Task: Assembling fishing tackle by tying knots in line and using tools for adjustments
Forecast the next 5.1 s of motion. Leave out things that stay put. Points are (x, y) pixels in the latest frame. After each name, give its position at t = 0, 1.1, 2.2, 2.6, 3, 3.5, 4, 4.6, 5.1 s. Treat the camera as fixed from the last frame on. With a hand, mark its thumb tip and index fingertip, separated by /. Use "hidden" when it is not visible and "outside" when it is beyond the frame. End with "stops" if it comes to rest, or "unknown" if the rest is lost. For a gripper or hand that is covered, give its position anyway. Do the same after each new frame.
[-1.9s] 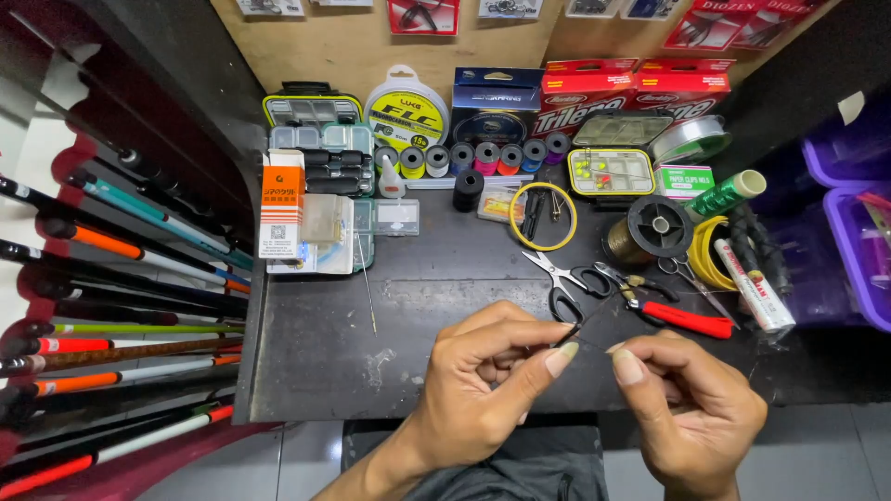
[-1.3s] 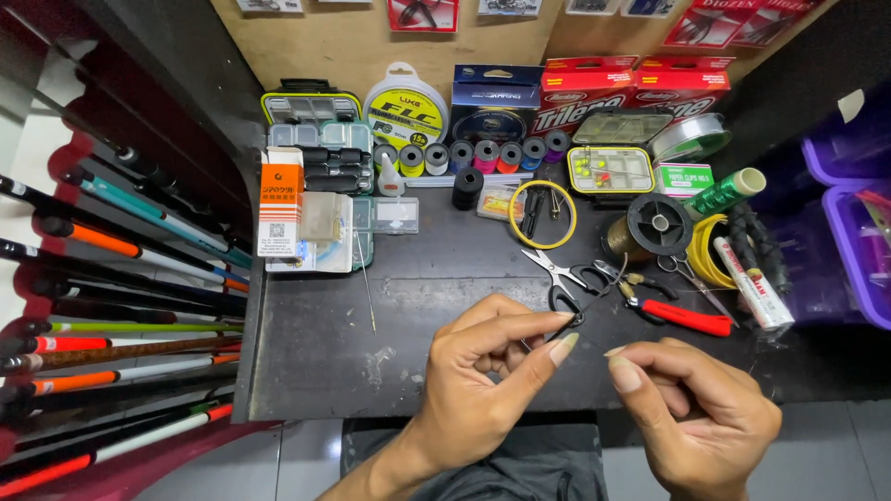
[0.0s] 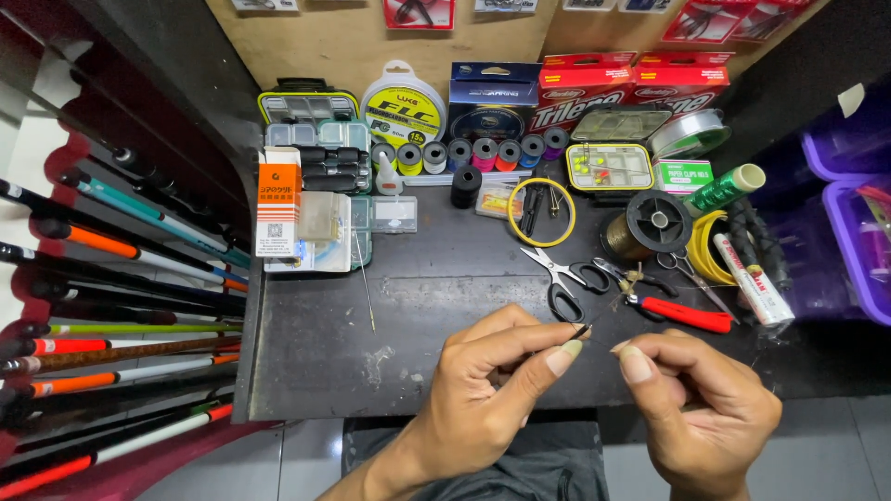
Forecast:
left hand: (565, 355)/(584, 332) (567, 355)/(591, 332) (576, 364)/(574, 350) (570, 363)/(576, 355) (569, 363)/(585, 358) (569, 363)/(585, 355) (572, 357)/(581, 338) (574, 367)/(591, 343) (576, 369)/(594, 356)

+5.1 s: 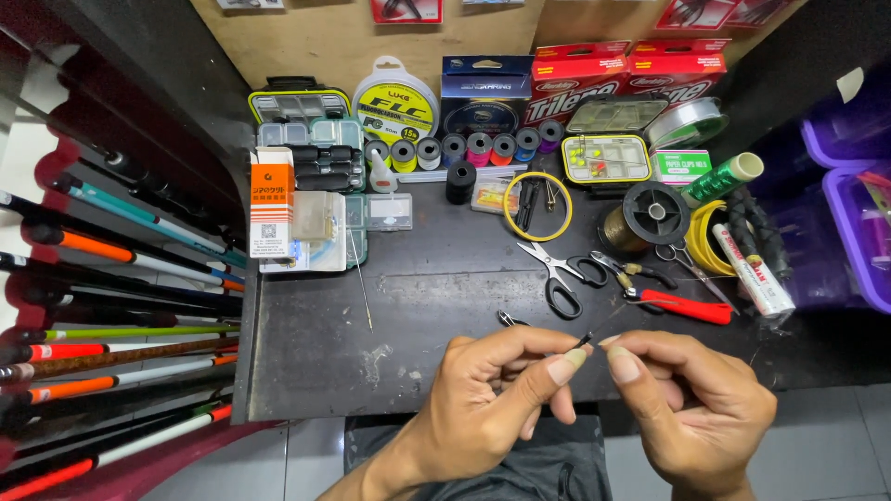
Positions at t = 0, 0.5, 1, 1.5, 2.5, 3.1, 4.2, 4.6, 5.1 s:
thin black rod tip with cord end: (581, 342) (574, 340) (536, 313) (505, 297) (562, 319) (532, 302) (563, 312) stops
large gold-toned nail clipper: (548, 195) (548, 195) (548, 195) (548, 195) hidden hidden (664, 325) (624, 321) (626, 321)
left hand: (567, 366)/(586, 353) (596, 352)/(592, 345) (558, 332)/(555, 329) (523, 317)/(523, 309) (574, 334)/(572, 335) (552, 314)/(548, 316) (586, 324)/(576, 326) (571, 315)/(566, 317) (577, 315)/(577, 308)
right hand: (618, 352)/(614, 342) (624, 351)/(619, 326) (602, 266)/(593, 252) (525, 334)/(542, 327) (524, 206)/(529, 197) (548, 206)/(568, 209) (693, 346)/(663, 333) (620, 360)/(691, 329) (616, 362)/(689, 327)

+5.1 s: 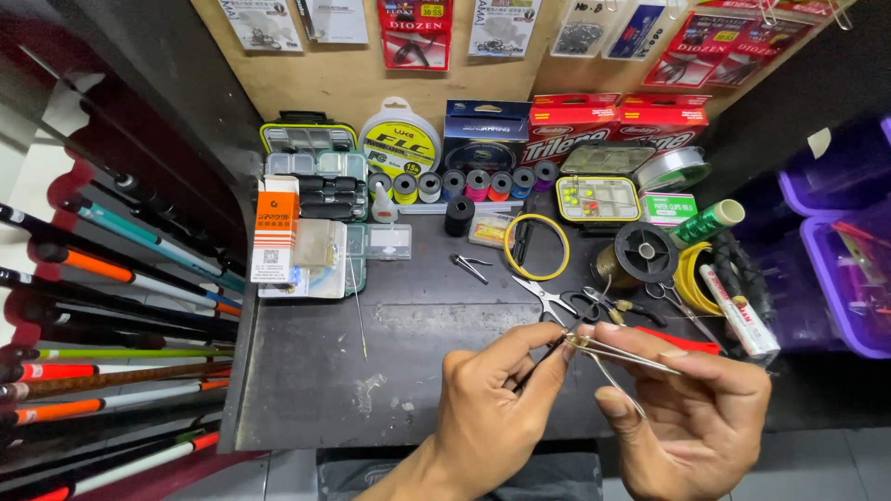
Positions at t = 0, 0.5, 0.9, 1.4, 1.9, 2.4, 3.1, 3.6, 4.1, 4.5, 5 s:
thin black rod tip with cord end: (550, 349) (553, 350) (553, 350) (555, 353) (541, 340) (523, 325) (565, 351) (566, 364) stops
thin fishing line: hidden hidden hidden hidden hidden hidden (590, 364) (611, 380) stops
large gold-toned nail clipper: (617, 358) (617, 361) (611, 364) (616, 365) (669, 327) (633, 334) (599, 340) stops
left hand: (570, 350)/(570, 344) (569, 351)/(572, 341) (568, 353)/(574, 342) (569, 355)/(574, 344) (555, 342)/(558, 340) (538, 332)/(540, 331) (581, 368)/(575, 363) (574, 386)/(554, 383) (566, 383)/(566, 383) (557, 379)/(574, 382) (564, 386)/(564, 372)
right hand: (607, 398)/(676, 365) (606, 408)/(674, 371) (606, 407)/(672, 375) (609, 404)/(672, 379) (671, 352)/(738, 344) (585, 332)/(605, 343) (602, 383)/(588, 366) (631, 389)/(623, 392) (639, 387)/(628, 387) (634, 386)/(623, 389) (632, 386)/(623, 389)

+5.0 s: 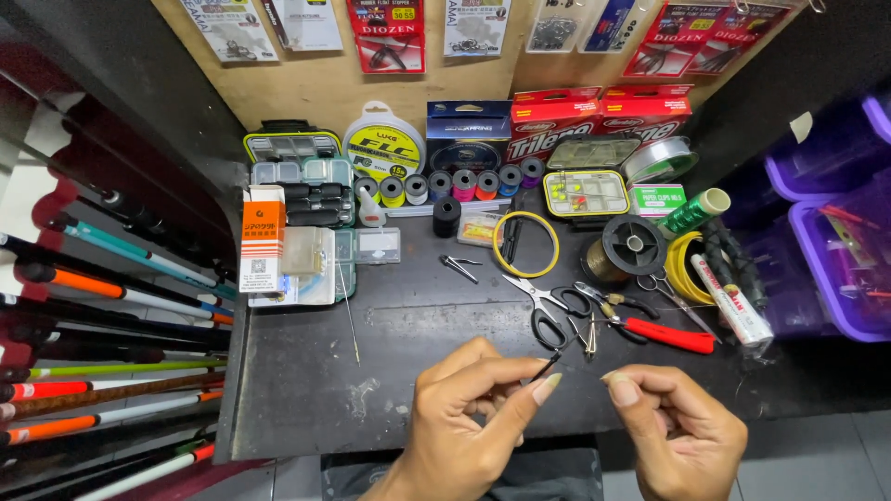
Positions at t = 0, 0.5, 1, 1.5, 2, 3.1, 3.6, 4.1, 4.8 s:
thin black rod tip with cord end: (546, 366) (540, 367) (554, 360) (549, 370) hidden (512, 348) (521, 343) hidden hidden
thin fishing line: (596, 374) (595, 374) (595, 374) (594, 376) (591, 379) hidden hidden (701, 303) (604, 374)
left hand: (546, 385)/(546, 371) (543, 378)/(538, 351) (544, 383)/(547, 357) (548, 381)/(543, 351) (524, 378)/(548, 353) (480, 385)/(499, 362) (488, 377)/(507, 354) (503, 379)/(524, 358) (525, 388)/(547, 364)
right hand: (618, 381)/(610, 384) (622, 379)/(611, 383) (618, 381)/(608, 384) (615, 383)/(607, 386) (609, 386)/(605, 389) (501, 406)/(521, 413) (627, 340)/(621, 348) (730, 289)/(740, 288) (646, 388)/(648, 310)

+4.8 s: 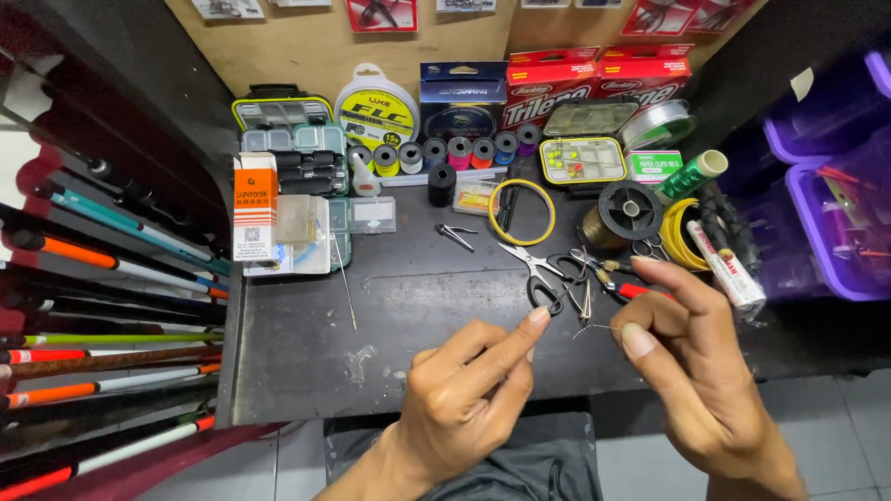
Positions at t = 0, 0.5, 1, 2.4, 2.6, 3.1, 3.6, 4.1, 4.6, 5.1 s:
thin fishing line: (596, 327) (583, 331) (599, 288) (582, 349) (599, 333) (588, 326) (567, 318) (567, 316) (557, 323) (563, 335)
left hand: (517, 343)/(540, 316) (519, 346)/(539, 316) (539, 367)/(565, 338) (540, 363)/(563, 335) (542, 363)/(564, 335) (544, 361)/(571, 337) (547, 368)/(577, 340) (544, 361)/(569, 333) (530, 346)/(547, 314) (529, 340)/(544, 307)
right hand: (637, 341)/(641, 264) (610, 350)/(607, 327) (606, 293)/(598, 289) (602, 364)/(598, 331) (613, 342)/(616, 321) (611, 330)/(619, 308) (592, 321)/(594, 305) (579, 314)/(596, 290) (579, 375)/(557, 316) (586, 352)/(575, 347)

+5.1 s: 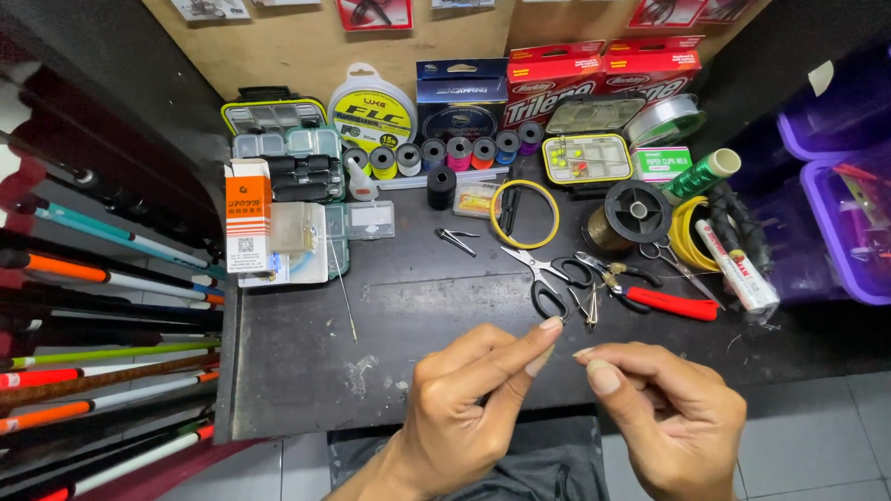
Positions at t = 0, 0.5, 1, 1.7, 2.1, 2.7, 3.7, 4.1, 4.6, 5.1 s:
thin black rod tip with cord end: (561, 320) (561, 349) (560, 357) (559, 362) (559, 363) (571, 353) (580, 361) (587, 364) (589, 359) (562, 351)
thin fishing line: (572, 351) (583, 343) (586, 351) (584, 356) (584, 353) (585, 353) (616, 336) (634, 333) (587, 315) (641, 392)
left hand: (536, 358)/(552, 325) (540, 372)/(553, 329) (553, 378)/(552, 367) (552, 381)/(557, 365) (549, 379)/(551, 347) (550, 380)/(563, 356) (537, 389)/(570, 373) (544, 392)/(575, 373) (546, 391)/(576, 368) (528, 380)/(553, 361)
right hand: (596, 367)/(584, 361) (607, 370)/(589, 348) (602, 372)/(593, 355) (601, 371)/(594, 358) (599, 368)/(592, 355) (600, 365)/(593, 355) (672, 375)/(641, 310) (667, 319)/(673, 337) (603, 330)/(609, 321) (676, 406)/(673, 403)

